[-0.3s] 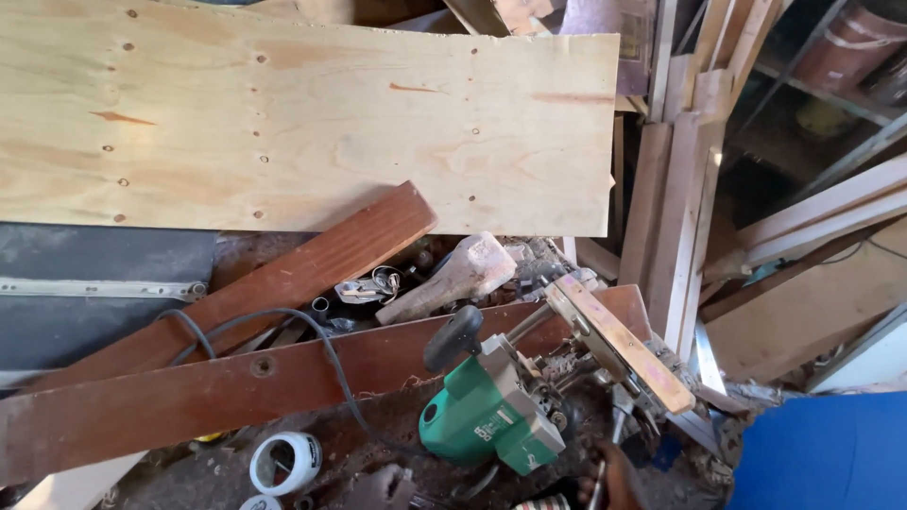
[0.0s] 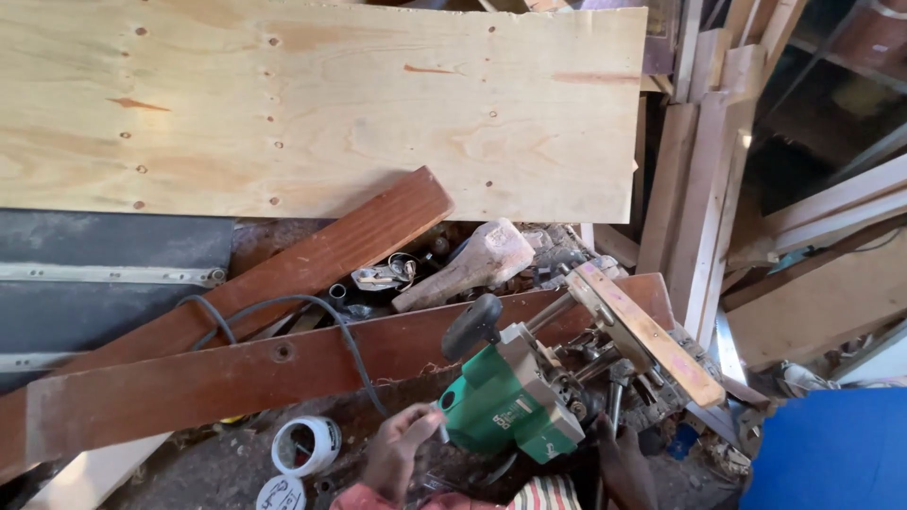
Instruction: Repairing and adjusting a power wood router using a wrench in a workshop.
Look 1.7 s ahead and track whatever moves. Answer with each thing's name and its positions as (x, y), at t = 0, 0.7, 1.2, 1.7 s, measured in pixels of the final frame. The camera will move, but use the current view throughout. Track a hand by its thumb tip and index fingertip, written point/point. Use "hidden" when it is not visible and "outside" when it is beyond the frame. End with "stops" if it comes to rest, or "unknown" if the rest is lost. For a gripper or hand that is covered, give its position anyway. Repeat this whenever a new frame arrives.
metal router bit: (441, 428) (547, 396) (504, 374) (497, 384)
thin metal rod tool: (599, 493) hidden hidden (510, 427)
left hand: (431, 417)/(444, 419) (534, 374)/(555, 379) (488, 358)/(505, 362) (482, 364)/(500, 371)
right hand: (604, 419)/(614, 435) (552, 453)/(563, 438) (587, 433)/(594, 412) (574, 356)/(579, 338)

